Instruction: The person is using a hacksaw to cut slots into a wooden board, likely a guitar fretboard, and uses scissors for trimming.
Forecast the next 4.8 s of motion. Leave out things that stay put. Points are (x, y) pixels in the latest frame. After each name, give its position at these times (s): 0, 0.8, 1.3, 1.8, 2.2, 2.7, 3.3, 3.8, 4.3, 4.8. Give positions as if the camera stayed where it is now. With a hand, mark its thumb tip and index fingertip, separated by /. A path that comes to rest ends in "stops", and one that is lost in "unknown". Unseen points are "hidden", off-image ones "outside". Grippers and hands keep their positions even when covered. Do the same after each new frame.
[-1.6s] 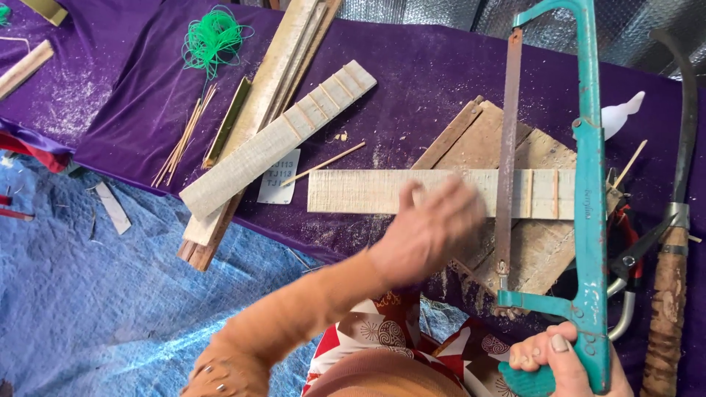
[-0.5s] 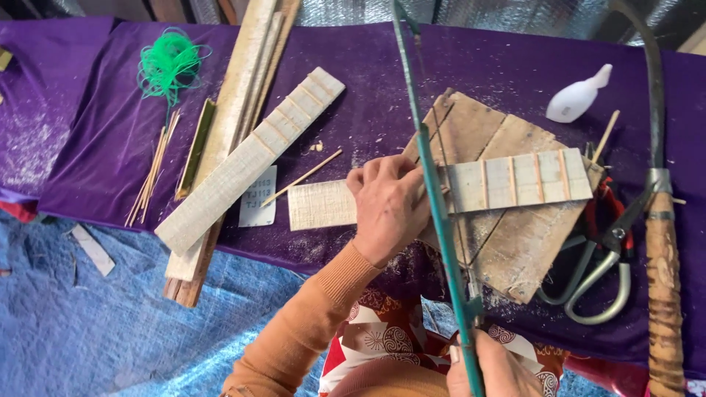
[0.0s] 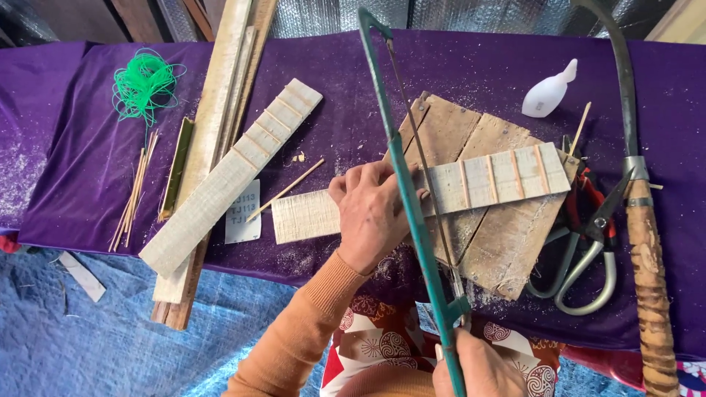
teal hacksaw: (411, 204) (410, 158) (396, 140) (410, 123) (575, 146) (533, 143) (524, 154) (501, 140) (494, 131) (495, 131)
pale wooden fretboard with four frets: (422, 194) (415, 196) (413, 196) stops
right hand: (452, 335)/(446, 331) (429, 303)/(438, 302) (420, 299)/(430, 288) (435, 275)/(436, 269) (569, 315)/(561, 319) (555, 311)/(541, 323) (540, 316)/(533, 322) (508, 296)/(507, 306) (501, 280)/(499, 286) (499, 276)/(499, 279)

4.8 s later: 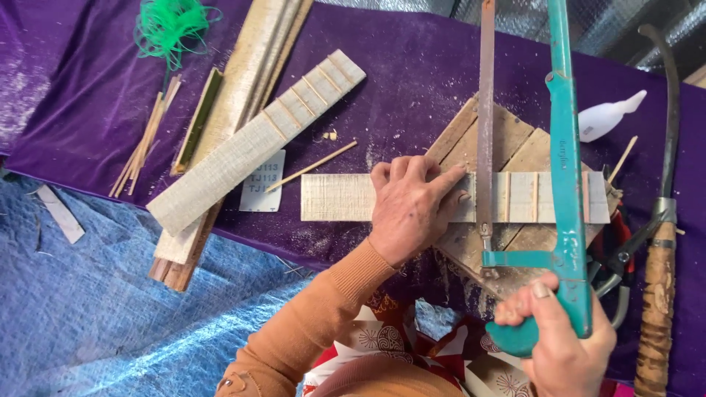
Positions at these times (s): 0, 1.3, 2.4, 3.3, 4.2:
teal hacksaw: (565, 143) (577, 181) (579, 182) outside (678, 192)
left hand: (466, 195)/(465, 175) (468, 190)/(460, 172) (465, 189)/(461, 171) (503, 214)/(498, 171) (474, 309)/(477, 286)
right hand: (537, 290)/(536, 293) (551, 320)/(550, 336) (558, 319)/(555, 331) outside (631, 321)/(690, 300)

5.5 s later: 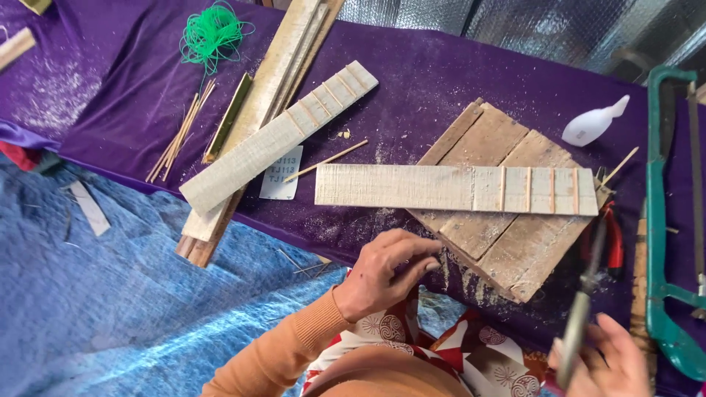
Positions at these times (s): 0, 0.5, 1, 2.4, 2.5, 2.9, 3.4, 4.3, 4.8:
large metal scissors: (585, 287) (511, 299) (473, 278) (477, 268) (487, 276) (491, 266) (486, 265) (482, 257) (481, 257)
left hand: (436, 265)/(440, 248) (445, 184)/(450, 165) (459, 184)/(457, 166) (456, 183)/(456, 162) (455, 183)/(457, 161) (456, 181)/(458, 160) (453, 176)/(449, 165) stops
right hand: (559, 346)/(601, 320) (528, 341)/(505, 321) (494, 310)/(477, 320) (488, 296)/(474, 287) (491, 307)/(482, 273) (485, 304)/(492, 272) (474, 304)/(483, 270) (470, 294)/(479, 267) (468, 290)/(475, 261)

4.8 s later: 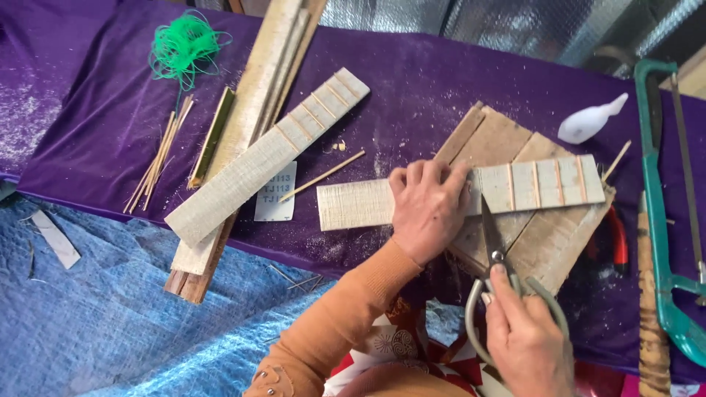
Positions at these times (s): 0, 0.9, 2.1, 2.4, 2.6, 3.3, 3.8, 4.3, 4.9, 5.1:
large metal scissors: (498, 260) (511, 258) (493, 212) (539, 253) (524, 261) (504, 267) (504, 262) (503, 272) stops
right hand: (490, 297)/(496, 267) (519, 300)/(520, 264) (501, 256)/(501, 218) (553, 286)/(540, 247) (546, 292)/(524, 257) (520, 303)/(508, 261) (518, 308)/(509, 260) (518, 316)/(511, 270) (518, 324)/(512, 276) (517, 316)/(512, 268)

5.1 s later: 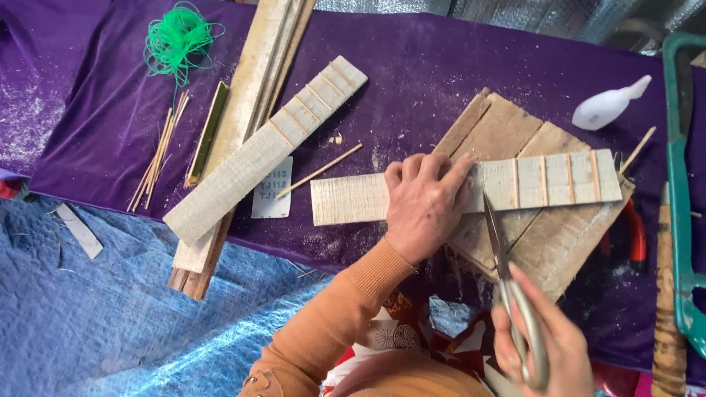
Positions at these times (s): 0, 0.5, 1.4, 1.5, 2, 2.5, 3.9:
pale wooden fretboard with four frets: (466, 189) (465, 193) (470, 195) (472, 195) (473, 197) (473, 197) (481, 268)
large metal scissors: (504, 272) (498, 277) (565, 291) (567, 286) (571, 285) (567, 286) (549, 353)
left hand: (471, 184)/(469, 165) (469, 184)/(466, 163) (507, 225)/(488, 164) (504, 200)/(479, 167) (518, 251)/(519, 194) (505, 245)/(524, 200) (447, 280)/(448, 247)
right hand: (516, 323)/(513, 272) (507, 321)/(507, 271) (581, 335)/(574, 285) (572, 334)/(575, 281) (578, 319)/(577, 278) (575, 322)/(575, 277) (556, 364)/(532, 337)

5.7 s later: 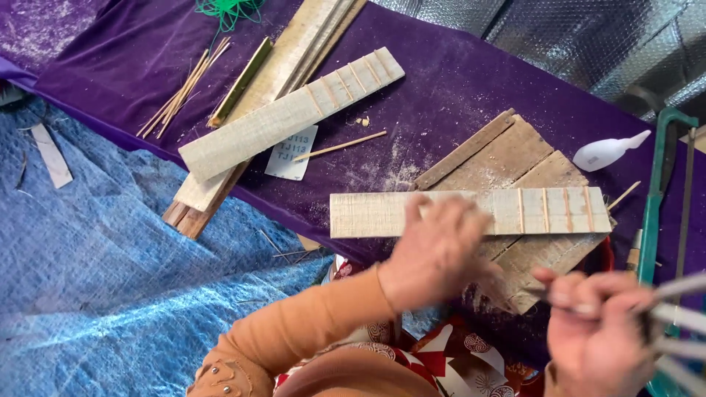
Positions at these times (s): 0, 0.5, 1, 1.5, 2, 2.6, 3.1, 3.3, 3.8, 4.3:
large metal scissors: (618, 312) (580, 186) (571, 187) (568, 222) (573, 237) (563, 258) (570, 195) (565, 190) (556, 200) (562, 242)
left hand: (502, 276)/(488, 231) (494, 240)/(480, 193) (494, 238)/(481, 188) stops
right hand: (630, 295)/(585, 298) (595, 153)/(552, 189) (580, 151)/(543, 189) (571, 189)/(536, 215) (582, 211)/(545, 242) (569, 235)/(535, 254) (576, 161)/(540, 195) (570, 153)/(537, 190) (557, 174)/(527, 201) (557, 221)/(530, 240)

